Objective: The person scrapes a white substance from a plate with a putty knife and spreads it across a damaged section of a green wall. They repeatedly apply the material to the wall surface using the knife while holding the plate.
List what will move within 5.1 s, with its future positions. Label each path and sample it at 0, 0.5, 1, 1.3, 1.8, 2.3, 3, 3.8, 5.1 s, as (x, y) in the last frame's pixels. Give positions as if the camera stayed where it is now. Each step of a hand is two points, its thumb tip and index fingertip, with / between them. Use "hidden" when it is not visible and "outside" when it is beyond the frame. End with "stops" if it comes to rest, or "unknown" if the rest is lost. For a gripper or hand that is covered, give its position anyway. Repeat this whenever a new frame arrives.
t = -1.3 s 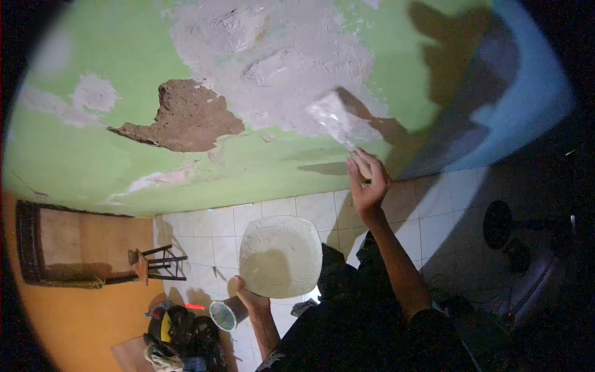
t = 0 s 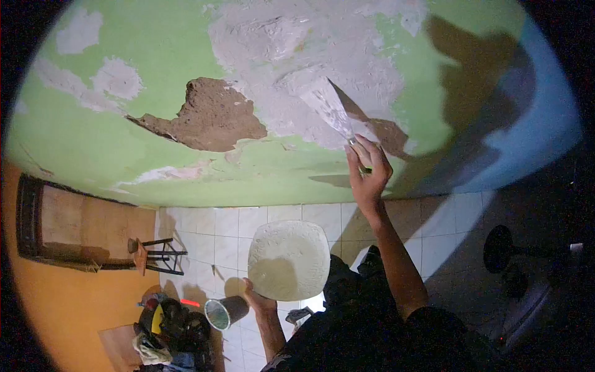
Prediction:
putty knife: (335, 117) (351, 117) (374, 111) (342, 109) (344, 112) (358, 119) (341, 104) (418, 103) (378, 111)
square plate of white putty: (288, 260) (287, 256) (281, 253) (280, 251) (278, 248) (285, 247) (294, 241) (285, 246) (281, 249)
right hand: (352, 152)/(360, 140) (371, 149)/(376, 138) (401, 137)/(401, 125) (381, 128)/(377, 114) (384, 132)/(378, 116) (390, 136)/(385, 120) (374, 119)/(371, 110) (442, 123)/(442, 110) (415, 126)/(417, 115)

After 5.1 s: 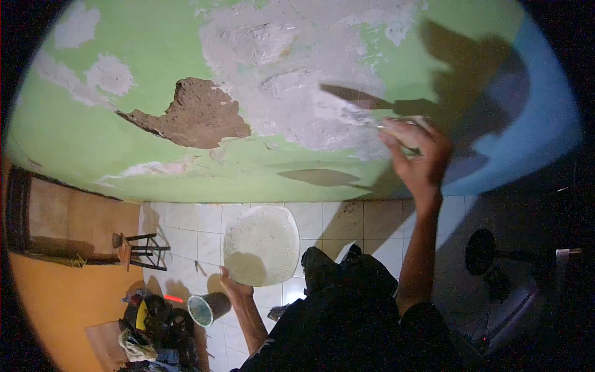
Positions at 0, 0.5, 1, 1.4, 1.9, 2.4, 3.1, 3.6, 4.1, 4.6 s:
putty knife: (355, 116) (335, 116) (296, 149) (289, 130) (293, 127) (293, 137) (282, 127) (279, 137) (283, 130) (295, 123)
square plate of white putty: (261, 246) (265, 249) (262, 256) (250, 286) (253, 273) (251, 269) (255, 277) (255, 277) (256, 275) (259, 273)
left hand: (222, 266)/(236, 255) (224, 270)/(238, 258) (224, 276)/(236, 266) (216, 307)/(228, 294) (216, 290)/(229, 279) (213, 285)/(227, 275) (218, 297)/(232, 285) (219, 298)/(233, 286) (220, 297)/(233, 284) (221, 292)/(235, 280)
right hand: (390, 132)/(393, 121) (360, 131)/(364, 120) (305, 174)/(312, 163) (287, 150)/(295, 141) (296, 146)/(304, 135) (298, 158)/(306, 146) (288, 153)/(296, 142) (288, 156)/(294, 146) (293, 153)/(301, 142) (301, 146)/(309, 135)

